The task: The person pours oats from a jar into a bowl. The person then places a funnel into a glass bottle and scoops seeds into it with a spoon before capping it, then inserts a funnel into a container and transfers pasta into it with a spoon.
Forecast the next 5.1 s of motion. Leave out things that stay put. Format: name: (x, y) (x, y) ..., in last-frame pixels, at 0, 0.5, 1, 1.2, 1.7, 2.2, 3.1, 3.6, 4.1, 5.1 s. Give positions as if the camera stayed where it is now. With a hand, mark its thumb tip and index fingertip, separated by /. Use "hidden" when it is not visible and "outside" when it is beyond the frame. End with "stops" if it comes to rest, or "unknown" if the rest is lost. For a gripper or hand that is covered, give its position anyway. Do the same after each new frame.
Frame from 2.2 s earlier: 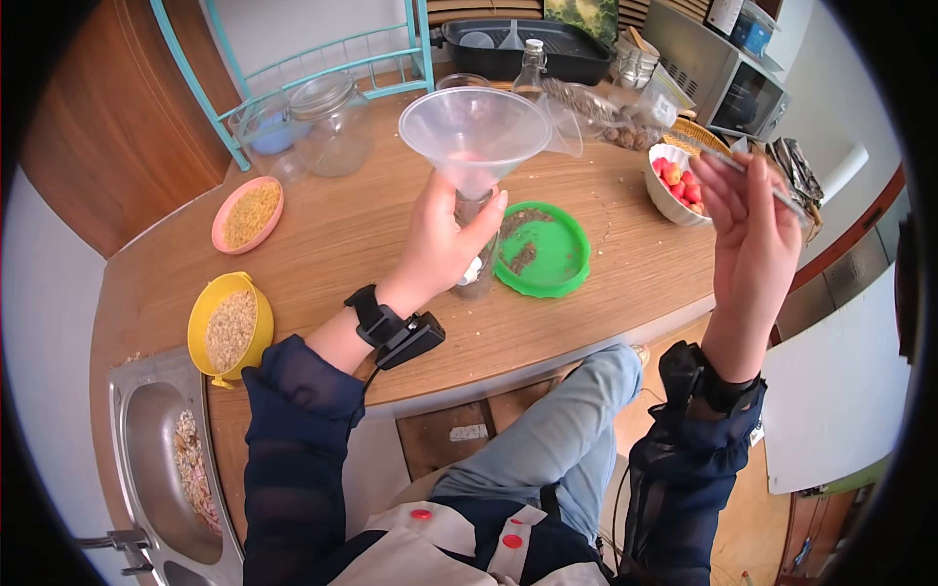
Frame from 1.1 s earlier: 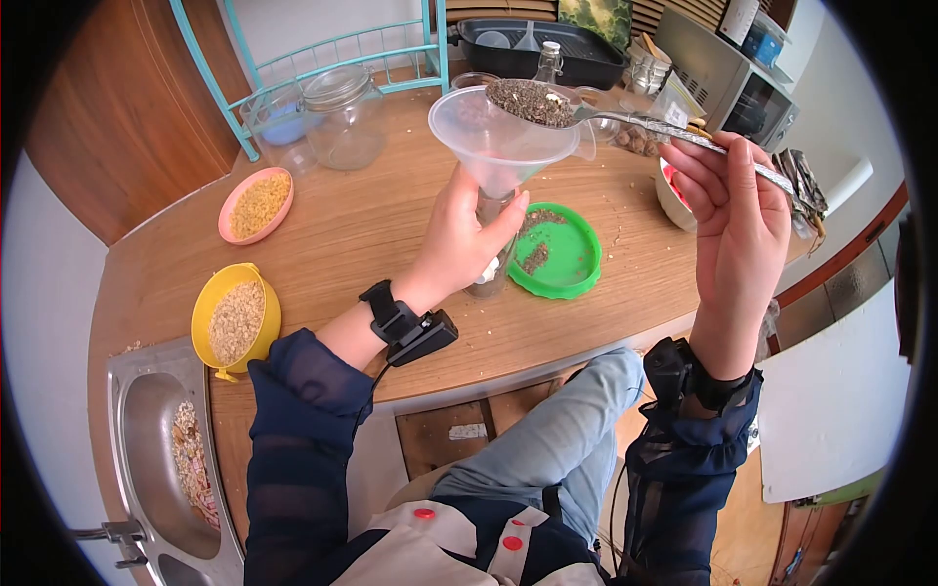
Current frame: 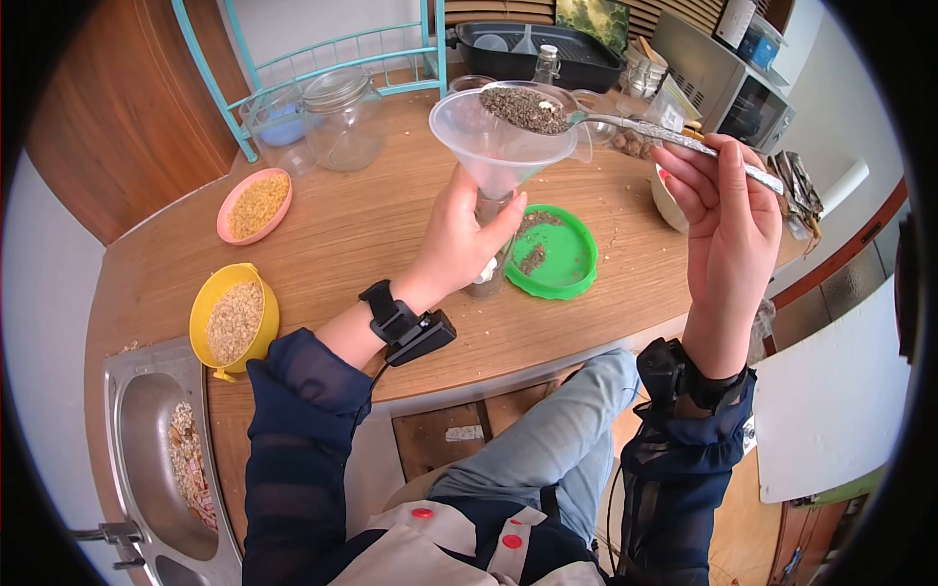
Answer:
metal spoon: (630, 123) (632, 123) (631, 124) (630, 124) hidden hidden hidden (626, 126) (626, 127) (616, 226)

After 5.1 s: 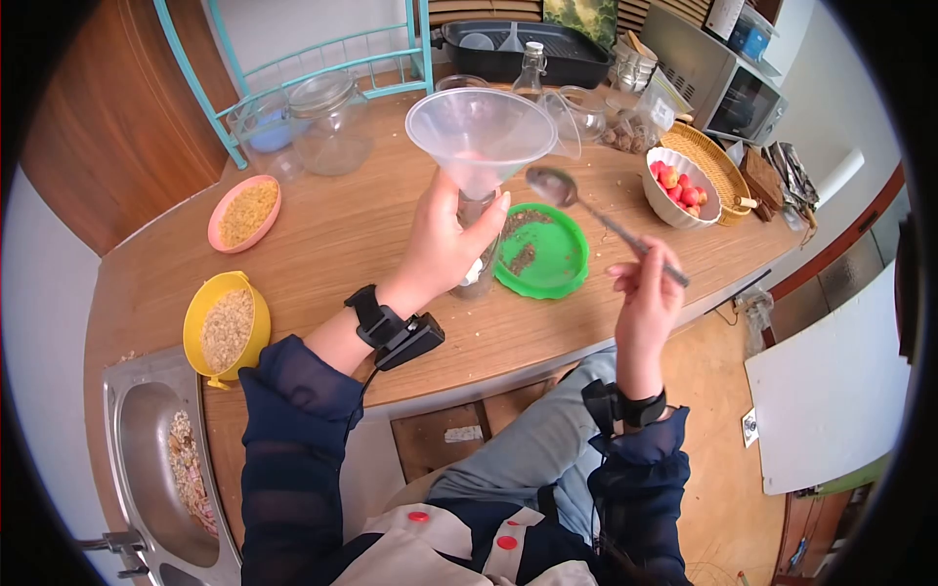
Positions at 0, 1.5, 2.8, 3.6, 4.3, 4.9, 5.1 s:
metal spoon: (605, 223) (579, 258) (596, 259) (615, 248) stops
green plastic plate: (541, 251) (541, 251) (548, 267) (559, 294) (549, 308) stops
left hand: (502, 203)/(490, 159) (391, 254)/(384, 231) (539, 323)/(539, 305) (521, 318)/(532, 300) (501, 319)/(517, 308) (506, 325)/(516, 295) (522, 353)/(520, 320)
right hand: (658, 253)/(644, 237) (595, 281)/(587, 273) (624, 280)/(609, 267) (664, 274)/(646, 260) (661, 274)/(644, 260) unknown

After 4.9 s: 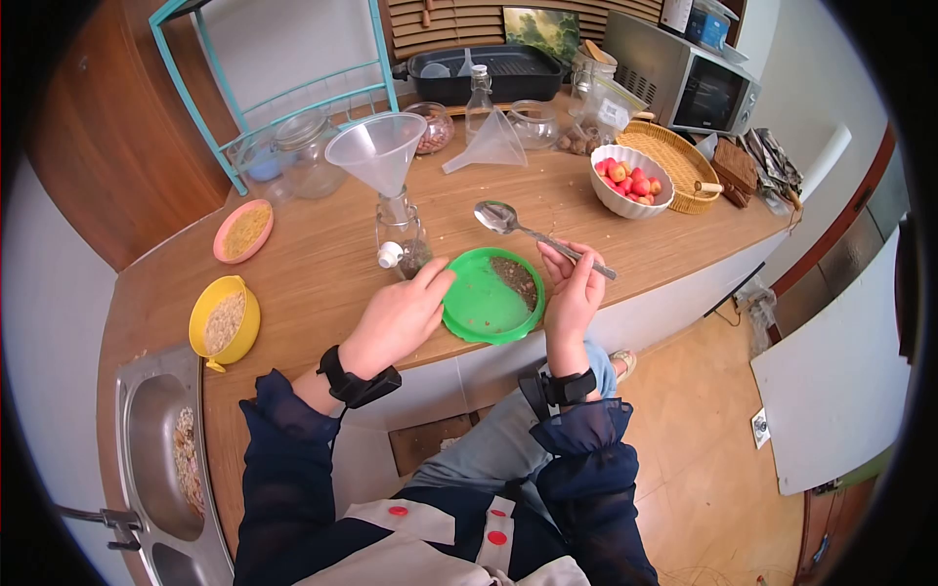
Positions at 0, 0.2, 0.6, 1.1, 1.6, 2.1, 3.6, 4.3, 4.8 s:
metal spoon: (544, 237) (545, 238) (547, 239) (599, 286) (613, 305) (601, 338) (573, 389) (585, 370) (582, 373)
green plastic plate: (491, 294) (492, 295) (492, 306) (505, 316) (511, 328) (510, 360) (507, 369) (502, 376) (501, 376)
left hand: (442, 309)/(448, 282) (455, 333)/(450, 303) (468, 352)/(467, 341) (445, 346)/(449, 339) (447, 343)/(449, 334) (451, 346)/(460, 339) (470, 339)/(478, 331) (467, 337)/(478, 333) unknown

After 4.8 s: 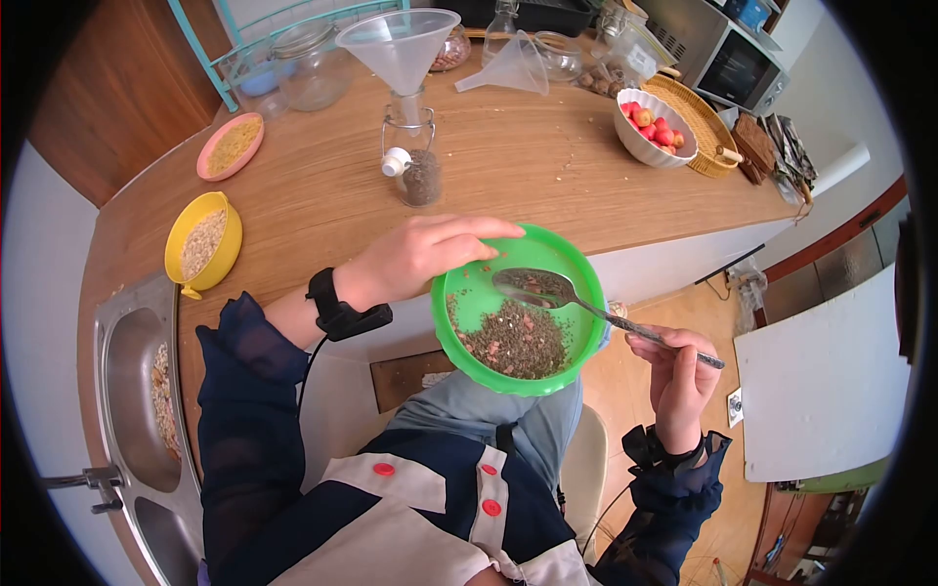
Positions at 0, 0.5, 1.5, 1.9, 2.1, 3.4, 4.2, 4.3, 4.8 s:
metal spoon: (604, 315) (591, 341) (617, 327) (596, 364) (592, 351) (592, 246) (602, 209) (605, 201) (628, 64)
green plastic plate: (517, 308) (516, 308) (512, 327) (514, 320) (517, 317) (534, 233) (527, 196) stops
right hand: (691, 349)/(662, 334) (684, 366)/(657, 358) (709, 328)/(681, 328) (687, 354)/(662, 358) (682, 334)/(656, 340) (655, 259)/(631, 257) (661, 226)/(641, 223) (667, 221)/(646, 218) (723, 92)/(689, 83)

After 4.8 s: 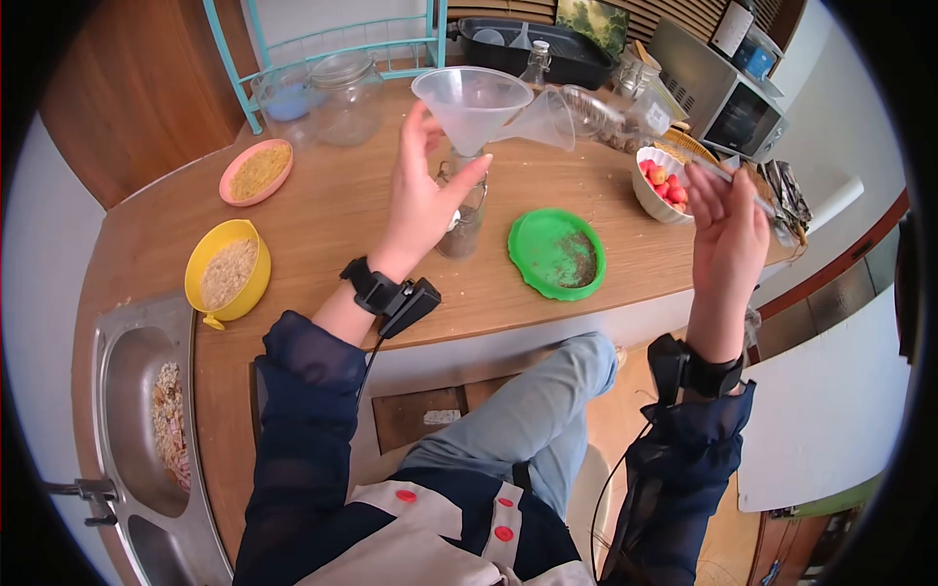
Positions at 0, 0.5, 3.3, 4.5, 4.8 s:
metal spoon: (667, 145) (588, 82) hidden hidden (588, 87)
right hand: (745, 177)/(716, 165) (681, 92)/(646, 91) unknown

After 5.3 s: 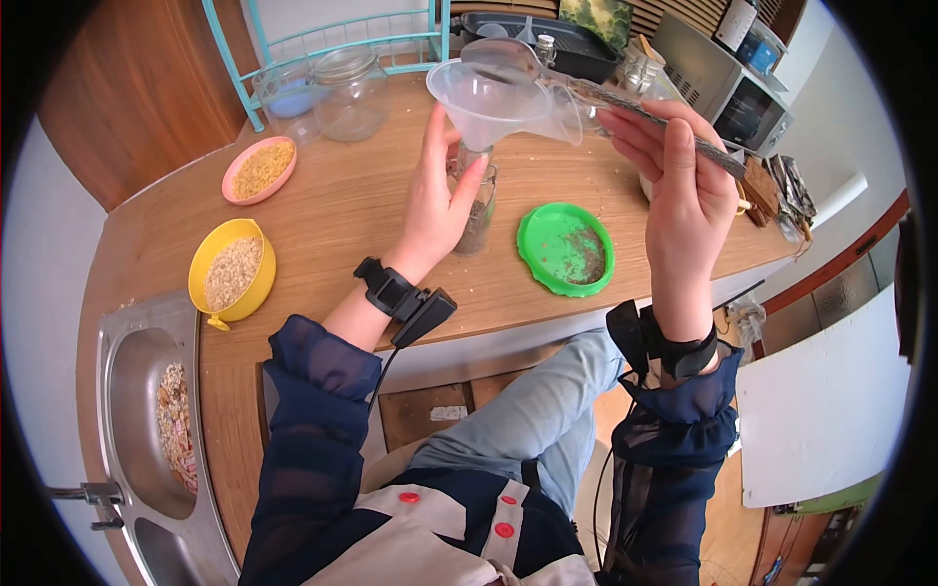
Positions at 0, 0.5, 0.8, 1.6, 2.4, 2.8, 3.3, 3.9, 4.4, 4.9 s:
metal spoon: (598, 94) (671, 241) (658, 278) (654, 298) (660, 299) (647, 306) (630, 307) (651, 280) (643, 265) (650, 257)
green plastic plate: (564, 249) (564, 249) (568, 248) (556, 261) (552, 273) (553, 277) (566, 280) (569, 267) (576, 263) (578, 263)
left hand: (485, 163)/(440, 104) (554, 258)/(555, 229) (572, 311)/(578, 283) (537, 303)/(531, 291) (504, 286)/(512, 270) (505, 301)/(513, 285) (547, 273)/(521, 243) (542, 244)/(531, 237) (553, 245)/(548, 239) (556, 244)/(555, 239)
right hand: (684, 121)/(646, 102) (716, 282)/(698, 265) (699, 318)/(683, 301) (693, 338)/(679, 322) (705, 344)/(690, 326) (694, 338)/(679, 325) (640, 317)/(641, 311) (662, 283)/(660, 279) (660, 271)/(659, 272) (675, 258)/(661, 262)

